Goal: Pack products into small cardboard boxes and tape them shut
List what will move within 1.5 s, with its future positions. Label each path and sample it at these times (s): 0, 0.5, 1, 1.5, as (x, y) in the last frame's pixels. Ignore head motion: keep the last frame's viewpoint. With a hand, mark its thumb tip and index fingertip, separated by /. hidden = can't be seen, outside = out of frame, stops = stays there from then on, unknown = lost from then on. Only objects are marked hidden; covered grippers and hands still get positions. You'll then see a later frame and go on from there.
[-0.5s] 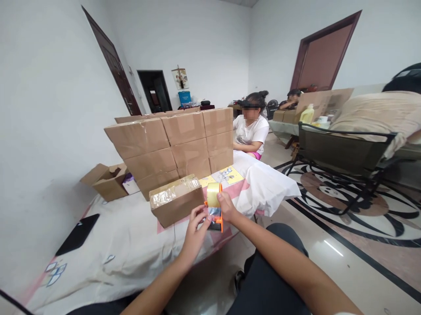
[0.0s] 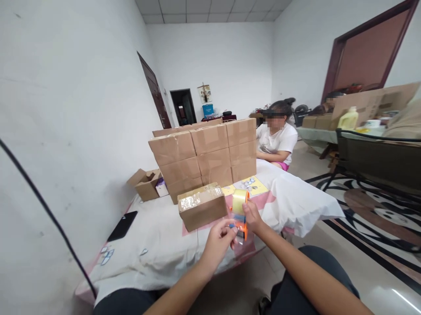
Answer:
left hand: (239, 226)/(237, 223) (238, 227)/(231, 219) (235, 229)/(232, 225) (236, 232)/(231, 232)
right hand: (242, 201)/(240, 212) (251, 193)/(248, 205) (250, 190)/(245, 199) (251, 189)/(247, 197)

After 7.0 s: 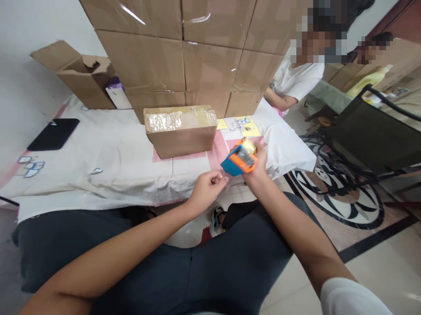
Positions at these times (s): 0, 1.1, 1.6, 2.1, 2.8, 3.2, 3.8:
orange and blue tape dispenser: (241, 158) (239, 143) stops
left hand: (226, 181)/(220, 191) (187, 157)/(195, 160) (166, 146)/(165, 128) (163, 147)/(167, 129) (163, 145)/(167, 129) (181, 137)/(188, 122) (181, 138)/(190, 127)
right hand: (261, 134)/(249, 139) (193, 157)/(194, 158) (186, 107)/(187, 114) (178, 104)/(184, 111) (184, 110)/(186, 117) (186, 116)/(188, 118) (210, 112)/(209, 109)

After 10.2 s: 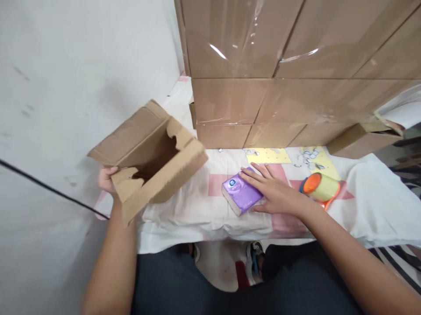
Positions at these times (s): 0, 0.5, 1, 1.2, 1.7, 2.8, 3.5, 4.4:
small cardboard box with notched flaps: (155, 162) (183, 187) (198, 186) (206, 186) (195, 194) (191, 195) (197, 186) (227, 193)
purple and white tissue pack: (242, 192) (244, 189) (278, 167) (308, 139) (191, 167) (191, 187) (188, 187) hidden
left hand: (116, 165)/(112, 163) (151, 164)/(150, 159) unknown
right hand: (252, 205)/(240, 174) (249, 204)/(238, 173) (275, 180)/(279, 146) (302, 158)/(331, 110) (201, 189)/(186, 141) (197, 190)/(189, 179) (236, 166)/(232, 156) (265, 202)/(276, 167)

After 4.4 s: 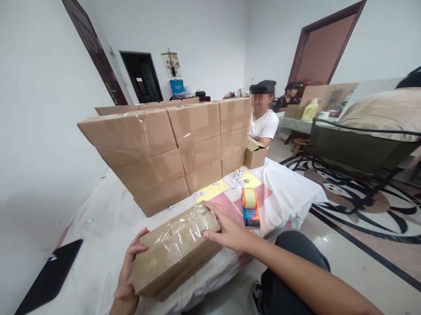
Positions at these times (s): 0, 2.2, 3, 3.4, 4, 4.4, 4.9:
small cardboard box with notched flaps: (176, 251) (200, 273) stops
left hand: (130, 276)/(146, 252) (168, 262)/(160, 235) (191, 258)/(186, 238) (191, 259)/(187, 238) (188, 260)/(183, 241) (183, 259)/(177, 244) (184, 262)/(178, 243)
right hand: (206, 238)/(203, 204) (229, 238)/(220, 219) (247, 216)/(240, 205) (246, 215)/(240, 205) (256, 204)/(252, 197) (264, 194)/(262, 188) (261, 200)/(260, 202)

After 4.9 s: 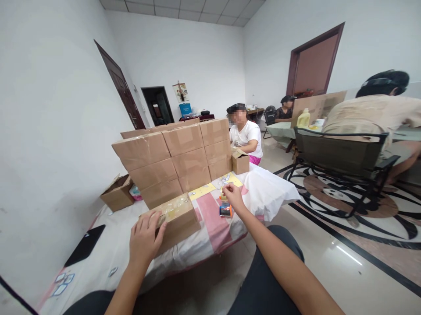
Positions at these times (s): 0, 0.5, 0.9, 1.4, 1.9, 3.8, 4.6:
left hand: (163, 224)/(162, 214) (175, 250)/(196, 248) (167, 229)/(187, 245) (207, 210)/(210, 212) (225, 201)/(225, 205) (220, 218)/(213, 215) (217, 218)/(211, 215)
right hand: (223, 189)/(223, 192) (181, 279)/(179, 270) (177, 305)/(178, 285) (208, 205)/(212, 215) (223, 191)/(225, 194) (224, 184)/(223, 191) (223, 183)/(222, 191)

